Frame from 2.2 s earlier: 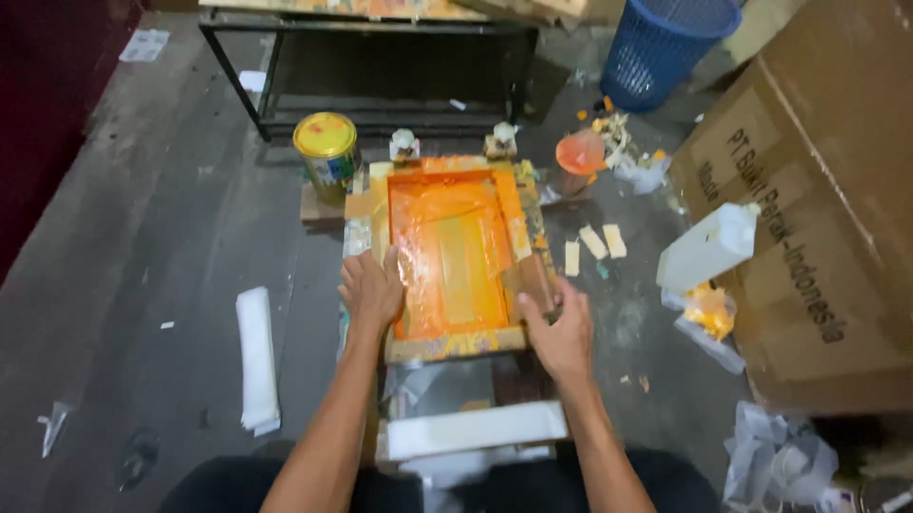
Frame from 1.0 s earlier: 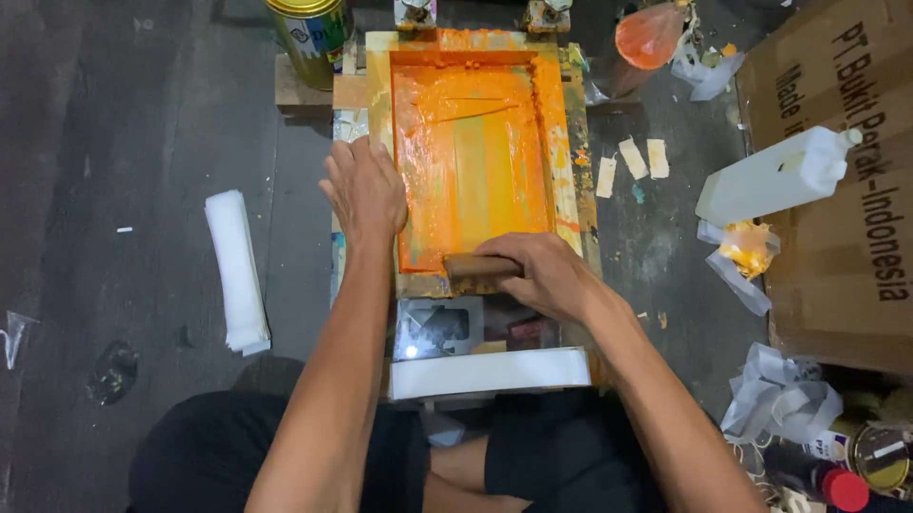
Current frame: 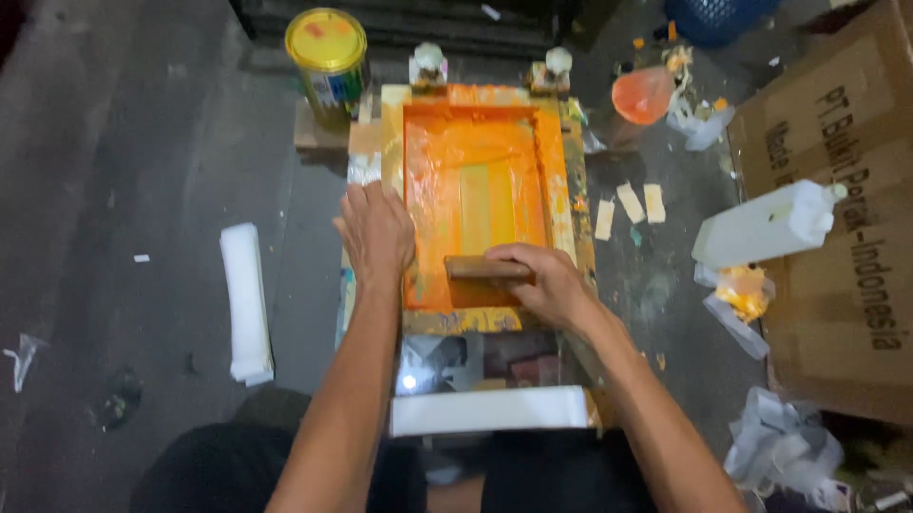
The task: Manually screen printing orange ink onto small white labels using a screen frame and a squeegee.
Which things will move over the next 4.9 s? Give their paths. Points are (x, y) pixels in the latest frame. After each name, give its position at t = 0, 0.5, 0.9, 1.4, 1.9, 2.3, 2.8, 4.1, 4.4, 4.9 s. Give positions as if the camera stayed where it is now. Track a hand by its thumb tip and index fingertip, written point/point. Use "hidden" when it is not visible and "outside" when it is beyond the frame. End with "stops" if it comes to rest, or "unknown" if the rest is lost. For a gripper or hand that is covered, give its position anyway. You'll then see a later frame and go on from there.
wooden squeegee: (486, 269) (497, 308) (489, 174) (497, 294) (499, 274) (485, 179) (496, 302) (494, 291) (498, 270) (483, 216)
right hand: (506, 276)/(486, 257) (519, 316)/(498, 297) (497, 187)/(490, 170) (512, 294)/(501, 279) (514, 280)/(501, 265) (501, 190)/(490, 172) (517, 307)/(499, 293) (517, 294)/(499, 281) (519, 280)/(501, 262) (499, 228)/(488, 212)

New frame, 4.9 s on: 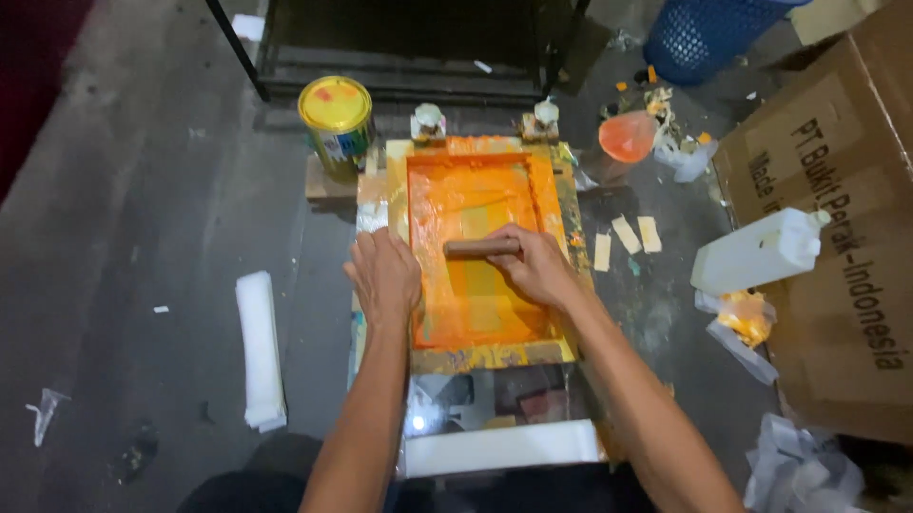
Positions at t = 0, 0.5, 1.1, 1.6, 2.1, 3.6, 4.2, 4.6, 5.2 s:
wooden squeegee: (481, 249) (494, 333) (487, 220) (496, 331) (496, 240) (482, 229) (498, 308) (504, 290) (507, 301)
right hand: (497, 260)/(485, 246) (518, 337)/(497, 324) (496, 235)/(488, 217) (521, 337)/(498, 323) (511, 254)/(498, 234) (495, 241)/(486, 225) (511, 311)/(503, 298) (524, 310)/(520, 296) (524, 311)/(516, 297)

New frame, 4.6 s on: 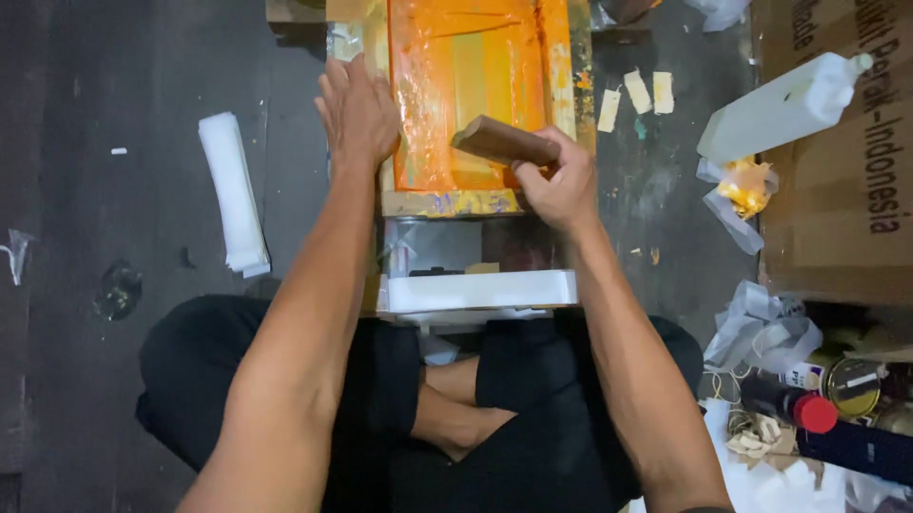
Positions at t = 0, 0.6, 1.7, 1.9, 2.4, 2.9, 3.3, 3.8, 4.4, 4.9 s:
wooden squeegee: (504, 143) (506, 154) (510, 112) (489, 43) (484, 146) (498, 141) (485, 81) (486, 163) (484, 70) (483, 154)
left hand: (378, 79)/(364, 63) (377, 78)/(367, 56) (385, 84)/(374, 73) (386, 89)/(377, 79) (376, 61)/(368, 61) (383, 70)/(375, 71) (388, 95)/(382, 90) (379, 58)/(371, 52) (387, 100)/(382, 94) (383, 66)/(374, 57)
right hand: (524, 167)/(521, 151) (524, 167)/(517, 149) (531, 126)/(517, 100) (512, 58)/(501, 37) (506, 160)/(496, 140) (521, 160)/(505, 138) (508, 99)/(491, 72) (518, 173)/(490, 155) (511, 86)/(489, 59) (513, 162)/(483, 144)

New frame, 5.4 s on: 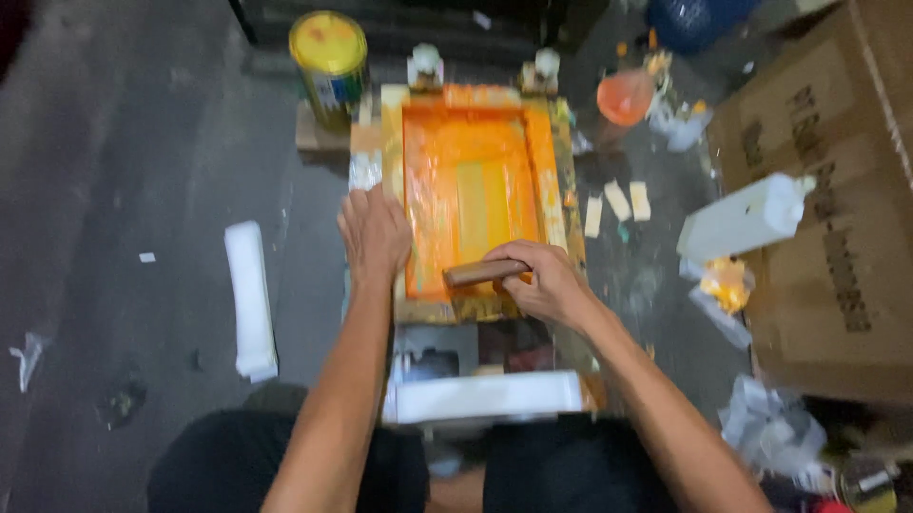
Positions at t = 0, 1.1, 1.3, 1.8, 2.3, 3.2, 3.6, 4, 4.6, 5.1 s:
wooden squeegee: (485, 272) (485, 287) (485, 253) (482, 209) (487, 268) (481, 240) (486, 290) (546, 235) (554, 250) (576, 280)
left hand: (392, 198)/(384, 190) (389, 194)/(383, 186) (389, 200)/(383, 196) (393, 199)/(387, 194) (391, 188)/(385, 180) (394, 195)/(387, 189) (387, 193)/(383, 185) (392, 196)/(383, 186) (386, 189)/(381, 181) (402, 274)/(397, 256)
right hand: (514, 275)/(485, 263) (515, 295)/(490, 281) (517, 260)/(491, 245) (504, 219)/(483, 202) (514, 275)/(490, 263) (508, 249)/(485, 236) (514, 292)/(489, 281) (539, 245)/(555, 239) (548, 262)/(567, 259) (578, 307)/(609, 290)

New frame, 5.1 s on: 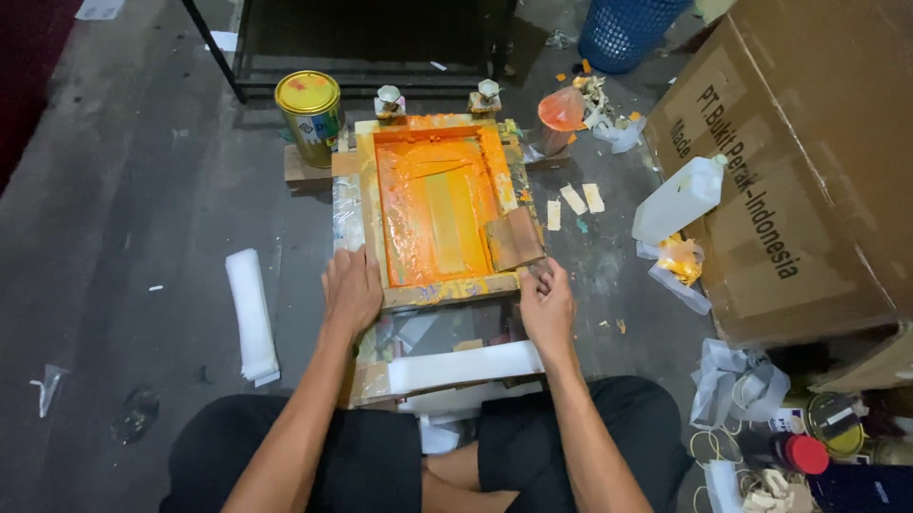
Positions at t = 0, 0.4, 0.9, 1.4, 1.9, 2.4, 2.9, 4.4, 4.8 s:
wooden screen frame with orange ink: (439, 208) (437, 215) (437, 158) (438, 146) (440, 170) (427, 206) (428, 194) stops
white label strip: hidden hidden (441, 256) (440, 259) (443, 299) (454, 257) (257, 234) hidden hidden
left hand: (373, 257)/(369, 249) (388, 323)/(367, 276) (362, 213)/(338, 184) (362, 186)/(341, 174) (383, 240)/(349, 215) (387, 316)/(363, 295) (275, 245)/(286, 250) (407, 350)/(404, 324) (412, 335)/(408, 329)
right hand: (521, 272)/(548, 260) (535, 300)/(547, 282) (464, 324)/(460, 313) (447, 323)/(461, 310) (486, 325)/(487, 327) (505, 258)/(503, 249) (288, 285)/(292, 257) (485, 300)/(483, 297) (483, 327)/(491, 310)

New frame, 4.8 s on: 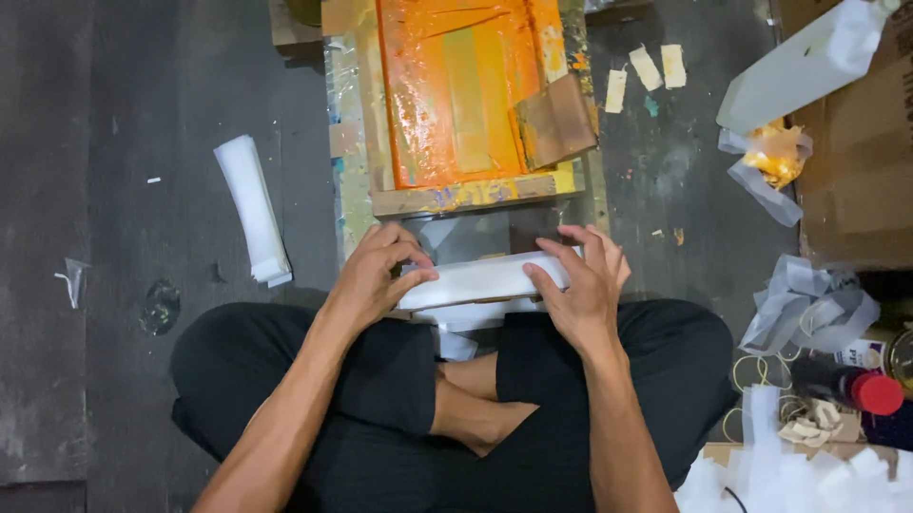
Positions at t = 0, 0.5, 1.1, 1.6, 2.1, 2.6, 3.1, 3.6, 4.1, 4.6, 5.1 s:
wooden screen frame with orange ink: (465, 83) (465, 83) (465, 83) (465, 83) (465, 83) (461, 16) (464, 7) stops
white label strip: (482, 276) (473, 287) (450, 241) (441, 262) (533, 273) (483, 182) (474, 167) (476, 155) stops
left hand: (436, 277)/(431, 268) (433, 263)/(441, 273) (370, 220)/(372, 220) (377, 217)/(379, 217) (401, 220)/(384, 190) (334, 107)/(311, 73) (337, 91)/(311, 59) (337, 89)/(313, 57) (340, 92)/(315, 60) stops
right hand: (527, 266)/(539, 244) (470, 306)/(484, 239) (543, 266)/(546, 242) (487, 278)/(479, 254) (579, 288)/(573, 275) (525, 219)/(531, 206) (484, 243)/(482, 221) (468, 232)/(482, 207) stops

